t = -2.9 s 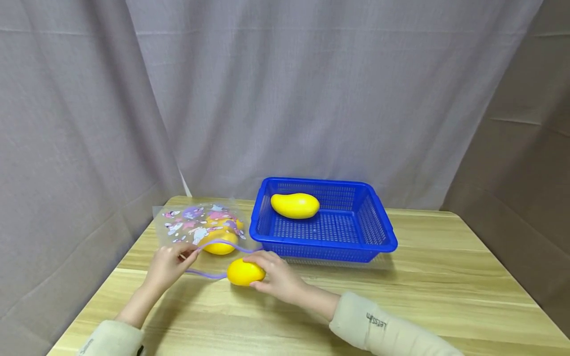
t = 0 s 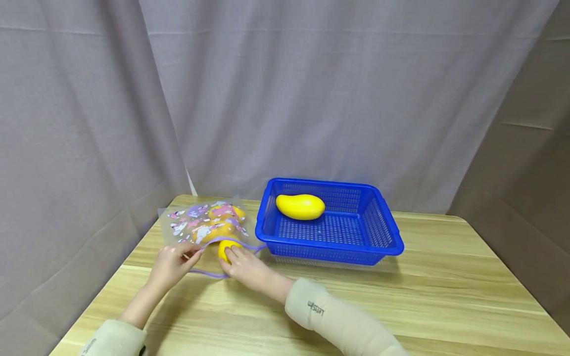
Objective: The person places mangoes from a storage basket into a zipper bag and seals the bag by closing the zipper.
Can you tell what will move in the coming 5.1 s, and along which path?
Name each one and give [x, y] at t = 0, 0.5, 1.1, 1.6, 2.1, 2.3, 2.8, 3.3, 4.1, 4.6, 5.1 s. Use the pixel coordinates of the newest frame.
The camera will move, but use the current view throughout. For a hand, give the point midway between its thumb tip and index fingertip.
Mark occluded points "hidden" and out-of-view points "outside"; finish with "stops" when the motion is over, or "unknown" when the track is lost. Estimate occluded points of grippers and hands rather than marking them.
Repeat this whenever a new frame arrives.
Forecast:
right hand: [237, 260] [237, 256] [238, 254] [240, 260] [246, 265] [249, 266] [253, 264] [261, 260] [286, 228] [304, 206] [312, 194]

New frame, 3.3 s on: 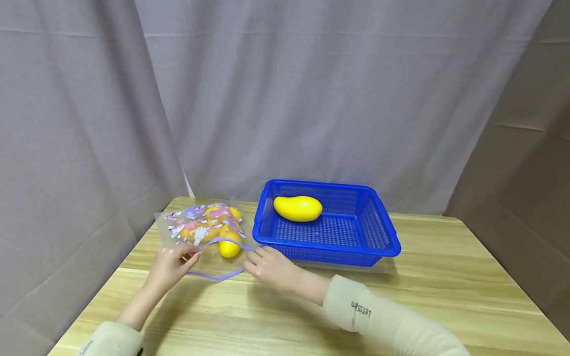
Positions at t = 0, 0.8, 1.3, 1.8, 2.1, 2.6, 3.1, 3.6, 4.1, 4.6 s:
right hand: [258, 262] [283, 229] [301, 208] [309, 196] [315, 192] [310, 197] [311, 207] [314, 211] [317, 207] [312, 204]

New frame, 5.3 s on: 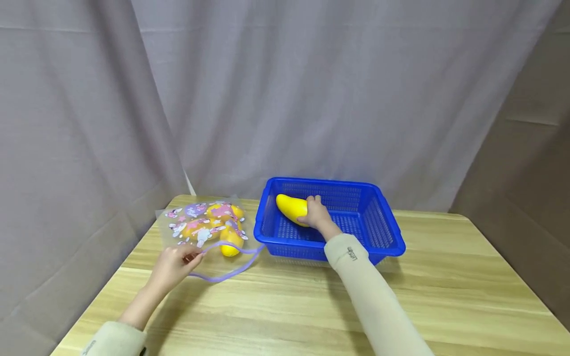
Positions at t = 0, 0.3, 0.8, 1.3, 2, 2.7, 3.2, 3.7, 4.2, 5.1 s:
large yellow mango: [297, 210] [300, 207] [301, 205] [303, 209] [298, 215] [306, 215] [309, 220] [309, 222] [301, 222] [276, 242]
right hand: [311, 208] [312, 202] [314, 199] [314, 203] [307, 210] [316, 212] [319, 217] [319, 221] [316, 222] [294, 240]

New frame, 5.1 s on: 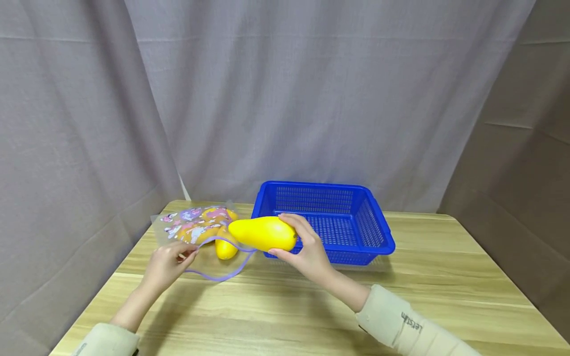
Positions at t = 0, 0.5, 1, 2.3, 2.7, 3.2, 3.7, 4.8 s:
large yellow mango: [264, 233] [246, 255] [240, 271] [230, 277] [227, 276] [221, 275] [218, 270] [209, 268]
left hand: [208, 250] [207, 250] [209, 249] [210, 256] [209, 255] [210, 256] [210, 256] [205, 261]
right hand: [283, 234] [267, 256] [257, 274] [240, 291] [233, 288] [233, 288] [229, 286] [221, 281]

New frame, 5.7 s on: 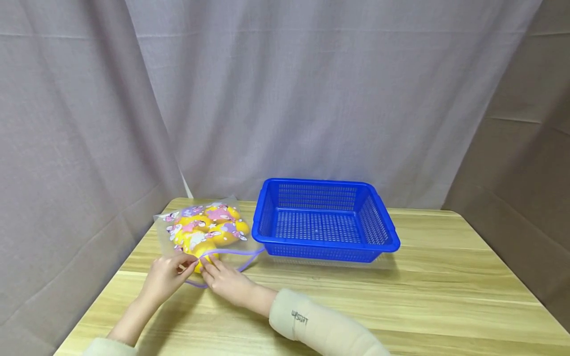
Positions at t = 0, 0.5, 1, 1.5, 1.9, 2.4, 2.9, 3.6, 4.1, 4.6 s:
left hand: [208, 262] [205, 262] [204, 265] [204, 267] [199, 272] [187, 278] [188, 285] [188, 286] [191, 273] [190, 269]
right hand: [219, 272] [214, 269] [224, 273] [232, 276] [225, 283] [213, 293] [204, 299] [201, 289] [201, 273] [198, 272]

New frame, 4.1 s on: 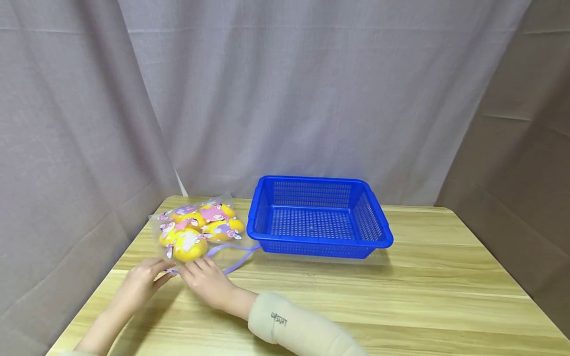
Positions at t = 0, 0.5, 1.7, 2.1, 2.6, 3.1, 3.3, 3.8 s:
small yellow mango: [224, 229] [223, 230] [223, 231] [223, 231] [221, 235] [217, 237] [214, 238] [210, 243]
large yellow mango: [190, 244] [190, 245] [190, 246] [189, 247] [186, 249] [181, 248] [177, 247] [173, 247]
yellow mango: [217, 212] [217, 212] [216, 213] [216, 213] [217, 216] [217, 217] [215, 218] [215, 223]
left hand: [185, 271] [185, 267] [172, 275] [165, 277] [154, 276] [147, 271] [142, 268] [143, 264]
right hand: [195, 271] [192, 270] [193, 273] [199, 272] [211, 270] [224, 268] [232, 269] [231, 279]

